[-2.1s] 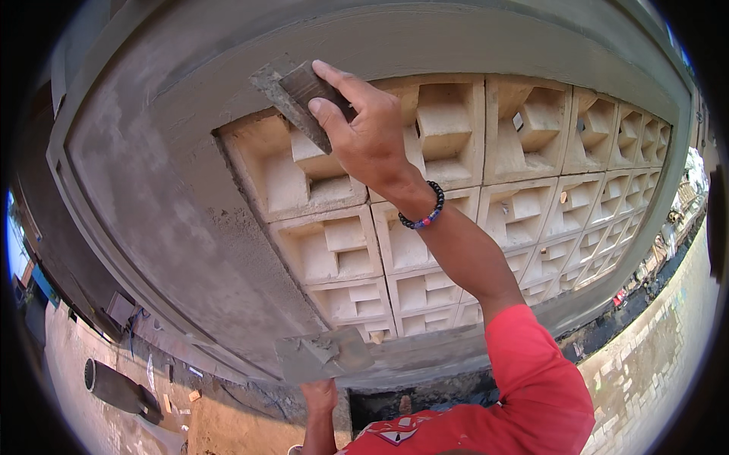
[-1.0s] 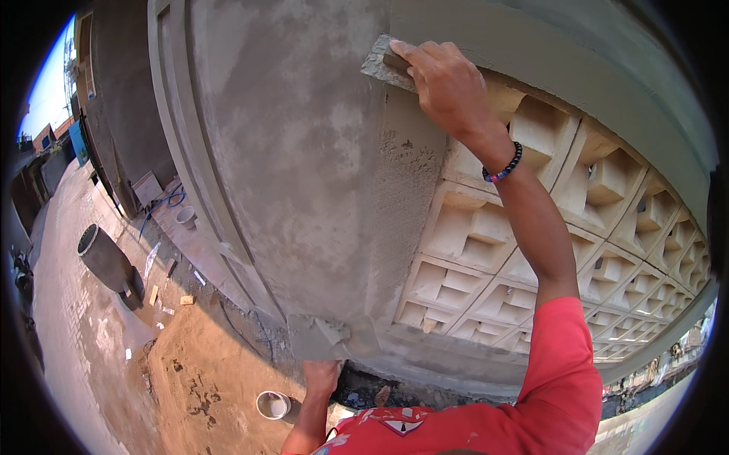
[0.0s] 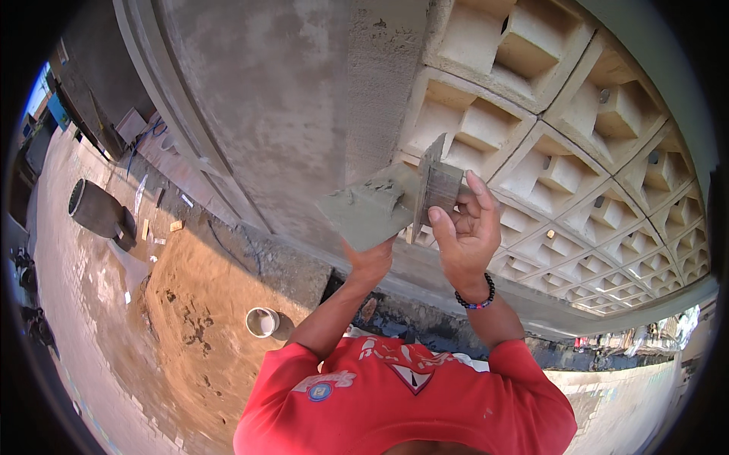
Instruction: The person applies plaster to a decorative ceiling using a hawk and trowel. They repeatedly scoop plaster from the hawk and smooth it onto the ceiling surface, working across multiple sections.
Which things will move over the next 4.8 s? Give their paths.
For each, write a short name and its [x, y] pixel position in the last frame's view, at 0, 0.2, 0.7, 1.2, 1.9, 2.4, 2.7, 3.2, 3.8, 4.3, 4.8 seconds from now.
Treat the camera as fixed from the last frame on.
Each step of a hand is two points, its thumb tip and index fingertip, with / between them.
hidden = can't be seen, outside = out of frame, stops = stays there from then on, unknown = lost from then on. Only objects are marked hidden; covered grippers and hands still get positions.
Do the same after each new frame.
small rectangular plastering trowel: [434, 188] [439, 204] [436, 270] [483, 272] [508, 283] [663, 216] [663, 168] [663, 147] [667, 116] [663, 153] [670, 138]
flat plastering hawk with grey plaster: [371, 205] [387, 209] [397, 199] [419, 225] [434, 220] [403, 220] [403, 232] [385, 251] [373, 248] [368, 246] [369, 242]
left hand: [395, 220]/[380, 203] [405, 229]/[396, 209] [412, 223]/[408, 206] [434, 247]/[423, 218] [438, 243]/[429, 218] [417, 238]/[401, 208] [417, 254]/[395, 220] [405, 269]/[378, 231] [393, 267]/[364, 228] stops
right hand: [435, 211]/[469, 173] [437, 230]/[469, 208] [447, 292]/[460, 277] [504, 275]/[502, 249] [532, 286]/[512, 264] [662, 236]/[669, 222] [673, 191]/[672, 176] [673, 168]/[673, 159] [670, 132]/[666, 130] [665, 173]/[666, 167] [680, 161]/[679, 156]

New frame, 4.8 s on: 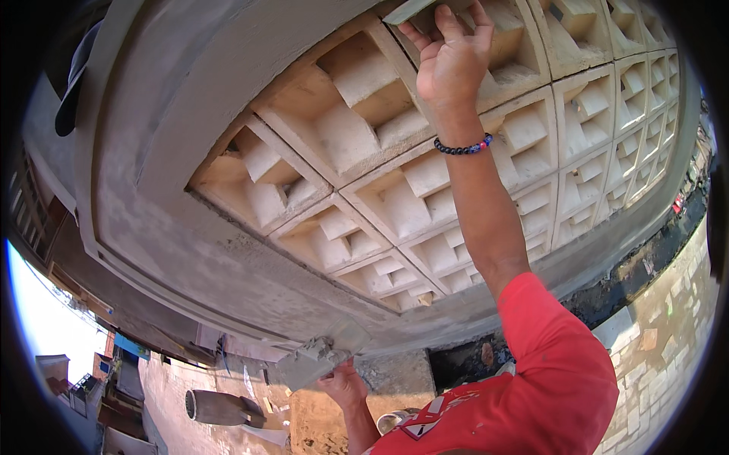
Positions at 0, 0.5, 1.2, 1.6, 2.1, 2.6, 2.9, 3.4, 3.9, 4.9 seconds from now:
small rectangular plastering trowel: [417, 10] [274, 108] [379, 58] [325, 53] [292, 88] [333, 56] [263, 105] [342, 90] [259, 106] [361, 52]
flat plastering hawk with grey plaster: [321, 356] [310, 362] [310, 353] [302, 355] [298, 357] [295, 358] [292, 360] [292, 362] [295, 364] [303, 350]
left hand: [340, 362]/[320, 347] [328, 367]/[306, 353] [326, 359]/[309, 344] [315, 361]/[299, 347] [312, 363]/[294, 348] [309, 366]/[294, 351] [306, 369]/[287, 355] [307, 369]/[287, 354] [311, 369]/[289, 356] [316, 362]/[301, 344]
right hand: [446, 5]/outside [292, 115]/[316, 84] [386, 67]/[401, 41] [344, 52]/[352, 19] [299, 96]/[307, 64] [358, 39]/[358, 30] [269, 105]/[286, 92] [360, 92]/[368, 79] [268, 106]/[284, 95] [384, 47]/[385, 34]

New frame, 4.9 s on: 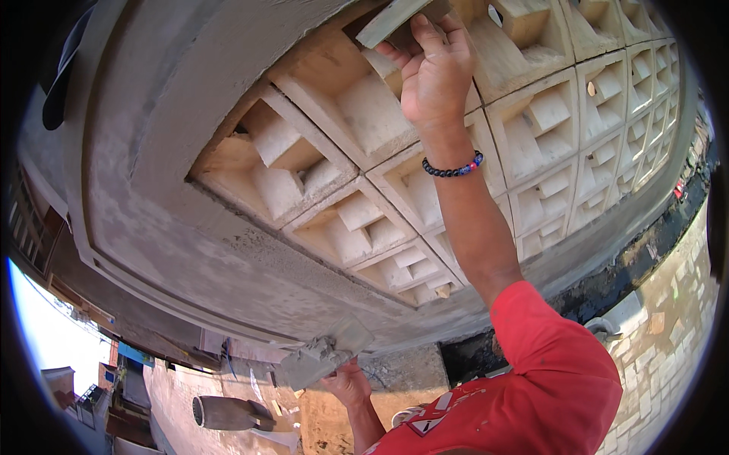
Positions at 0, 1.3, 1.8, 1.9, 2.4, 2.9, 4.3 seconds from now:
small rectangular plastering trowel: [396, 19] [400, 32] [350, 32] [329, 45] [246, 173] [483, 54] outside
flat plastering hawk with grey plaster: [325, 354] [321, 349] [320, 355] [319, 356] [312, 367] [330, 342] [381, 314]
left hand: [341, 366]/[320, 346] [337, 361]/[315, 342] [337, 361]/[314, 345] [337, 362]/[313, 347] [330, 369]/[307, 358] [348, 348]/[324, 331] [400, 333]/[372, 309]
right hand: [423, 15]/[421, 4] [419, 41]/[423, 30] [376, 27]/[376, 18] [346, 46]/[355, 35] [260, 175]/[256, 157] [505, 74]/[493, 47] outside

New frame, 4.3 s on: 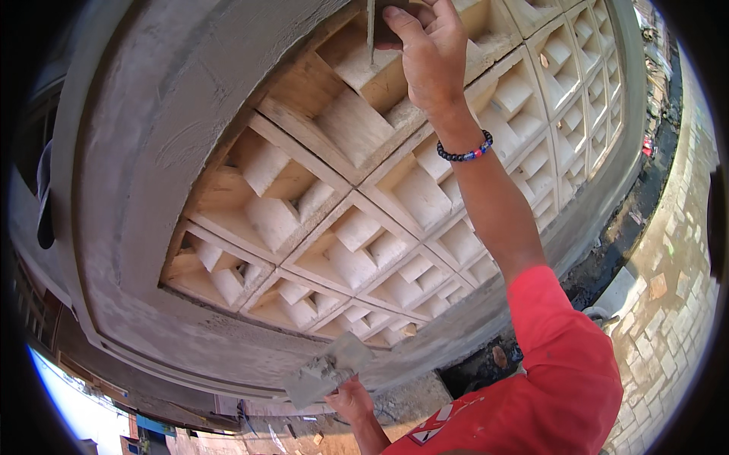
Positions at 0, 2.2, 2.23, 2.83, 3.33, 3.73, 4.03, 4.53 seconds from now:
small rectangular plastering trowel: [378, 23] [223, 161] [216, 170] [202, 299] [267, 346] [281, 376] [310, 400] [188, 282]
flat plastering hawk with grey plaster: [327, 370] [303, 412] [302, 413] [293, 424] [295, 400] [300, 391] [292, 391] [290, 419]
left hand: [342, 383]/[322, 366] [317, 414]/[300, 405] [316, 415]/[299, 407] [305, 424]/[290, 417] [312, 397]/[294, 395] [316, 385]/[302, 384] [307, 390]/[291, 390] [301, 412]/[282, 415]
right hand: [397, 4]/outside [228, 168]/[243, 152] [222, 179]/[236, 161] [207, 303]/[205, 286] [271, 351]/[262, 328] [293, 386]/[280, 366] [327, 396]/[312, 387] [193, 287]/[184, 266]

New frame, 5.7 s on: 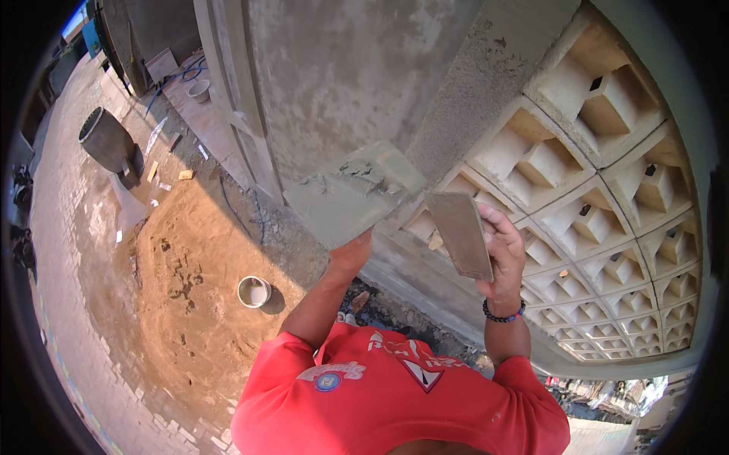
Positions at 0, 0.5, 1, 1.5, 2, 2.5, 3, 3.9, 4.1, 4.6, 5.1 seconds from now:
small rectangular plastering trowel: [461, 234] [452, 242] [490, 236] [584, 53] [570, 36] [529, 99] [576, 48] [567, 83] [579, 58] [560, 52] [579, 69]
flat plastering hawk with grey plaster: [354, 193] [383, 210] [377, 196] [324, 208] [319, 213] [333, 213] stops
left hand: [367, 213]/[362, 198] [403, 227]/[391, 201] [385, 218]/[381, 201] [351, 222]/[332, 198] [344, 226]/[318, 200] [353, 229]/[334, 204] [351, 230]/[333, 207] stops
right hand: [485, 234]/[476, 205] [472, 244]/[465, 216] [519, 238]/[503, 211] [595, 75]/[601, 60] [580, 49]/[591, 39] [540, 111]/[551, 96] [588, 67]/[600, 54] [579, 95]/[585, 73] [592, 76]/[603, 62] [559, 67]/[575, 57] [585, 88]/[597, 76]

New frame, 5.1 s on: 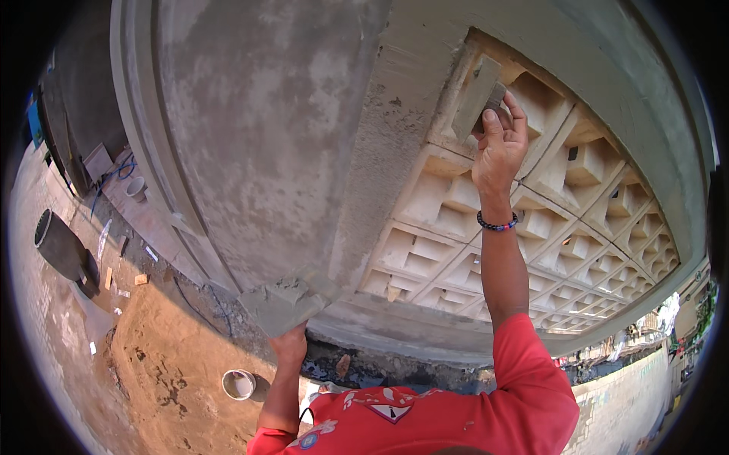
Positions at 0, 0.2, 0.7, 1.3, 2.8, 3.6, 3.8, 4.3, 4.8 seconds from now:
small rectangular plastering trowel: [478, 98] [471, 70] [458, 156] [423, 126] [464, 77] [480, 30] [423, 77] [439, 12] [383, 184]
right hand: [488, 114]/[498, 96] [483, 83]/[494, 65] [465, 163]/[476, 141] [450, 135]/[434, 112] [475, 89]/[488, 72] [498, 45]/[500, 18] [442, 98]/[437, 68] [468, 16]/outside [412, 178]/[400, 151]

